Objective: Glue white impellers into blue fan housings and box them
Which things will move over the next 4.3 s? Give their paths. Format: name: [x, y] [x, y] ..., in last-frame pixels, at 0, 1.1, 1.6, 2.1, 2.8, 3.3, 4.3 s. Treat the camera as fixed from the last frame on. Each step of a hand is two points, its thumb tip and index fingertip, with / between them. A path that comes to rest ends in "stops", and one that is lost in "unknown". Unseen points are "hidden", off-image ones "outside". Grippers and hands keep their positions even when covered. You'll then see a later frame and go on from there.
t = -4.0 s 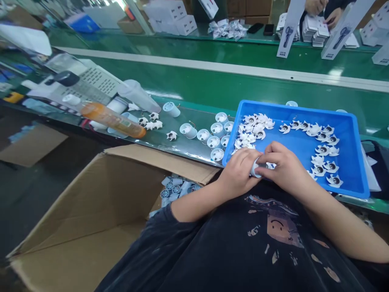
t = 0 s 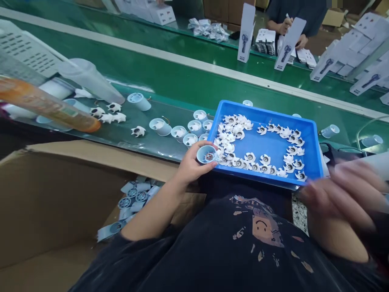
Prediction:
light blue fan housing: [207, 155] [231, 163] [226, 159] [231, 174] [238, 181] [248, 169] [250, 153]
white glue bottle with green lid: [374, 169] [356, 181] stops
white impeller: hidden [244, 158] [230, 157] [236, 173] [241, 179] [247, 167] [255, 150]
left hand: [217, 163]/[211, 146] [232, 177]/[234, 150] [230, 163]/[237, 145] [241, 172]/[245, 159] [247, 180]/[252, 166] [244, 168]/[251, 158] [259, 164]/[263, 140]
right hand: [279, 146]/[281, 133] [245, 160]/[240, 155] [236, 157]/[231, 153] [236, 161]/[220, 147] [237, 178]/[226, 155] [250, 171]/[248, 168] [254, 167]/[257, 144]

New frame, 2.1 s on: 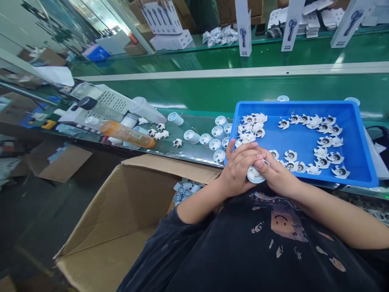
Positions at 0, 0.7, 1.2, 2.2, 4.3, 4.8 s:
light blue fan housing: [257, 173] [263, 179] [264, 169] [276, 148] [275, 98] [275, 98]
light blue fan housing: hidden hidden hidden hidden [154, 179] [244, 159]
white impeller: [257, 173] [262, 179] [267, 167] [276, 148] hidden hidden
left hand: [262, 171]/[265, 159] [269, 179]/[273, 165] [264, 167]/[272, 157] [282, 162]/[284, 135] [150, 180]/[151, 173] [251, 182]/[240, 146]
right hand: [254, 162]/[240, 149] [257, 178]/[246, 156] [272, 170]/[269, 168] [276, 165]/[278, 141] unknown

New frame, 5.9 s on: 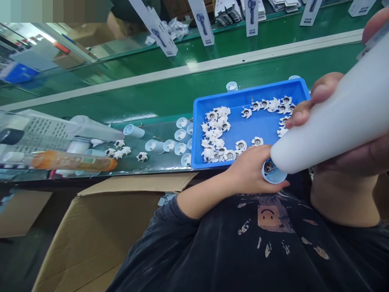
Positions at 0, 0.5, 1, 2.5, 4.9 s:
light blue fan housing: [274, 170] [238, 160] [169, 165] [204, 169] [221, 84]
white glue bottle with green lid: [337, 114] [346, 118] [357, 125] hidden hidden
left hand: [287, 183]/[281, 162] [250, 176]/[252, 144] [191, 168]/[171, 152] [222, 172]/[215, 152] unknown

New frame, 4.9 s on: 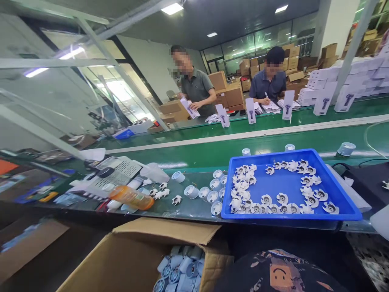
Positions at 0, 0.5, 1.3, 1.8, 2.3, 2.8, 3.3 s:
light blue fan housing: hidden hidden [304, 229] [294, 222] [223, 214] [232, 215] [231, 216]
white glue bottle with green lid: hidden hidden [359, 176] [348, 179] [347, 191] stops

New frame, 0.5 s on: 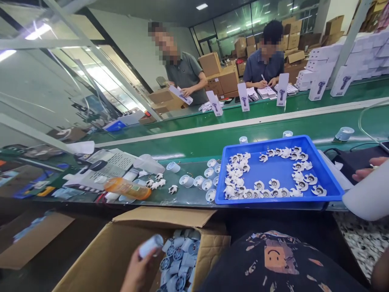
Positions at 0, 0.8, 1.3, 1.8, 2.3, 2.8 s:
light blue fan housing: hidden [290, 211] [283, 205] [214, 199] [224, 200] [223, 201]
white glue bottle with green lid: hidden [342, 159] [333, 164] [332, 175] stops

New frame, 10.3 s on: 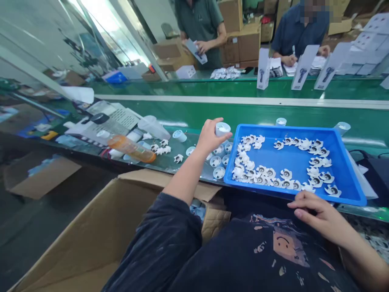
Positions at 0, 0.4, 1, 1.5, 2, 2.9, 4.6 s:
light blue fan housing: [281, 122] [281, 122] [298, 126] [306, 156] outside [318, 165] [307, 210]
light blue fan housing: [222, 130] [245, 120] [250, 121] stops
white impeller: hidden hidden hidden [297, 158] [285, 162] [264, 170] hidden
white impeller: [223, 127] [245, 119] [250, 120] stops
left hand: [230, 134]/[222, 119] [242, 123]/[239, 118] [310, 120]/[308, 117] [311, 173]/[312, 147] [258, 142]/[276, 142] [263, 159]/[279, 145] [307, 225]/[317, 195]
right hand: [295, 211]/[288, 209] [330, 234]/[317, 223] [330, 230]/[319, 220] [310, 153]/[295, 139] [274, 176]/[272, 163] [335, 163]/[316, 156] unknown

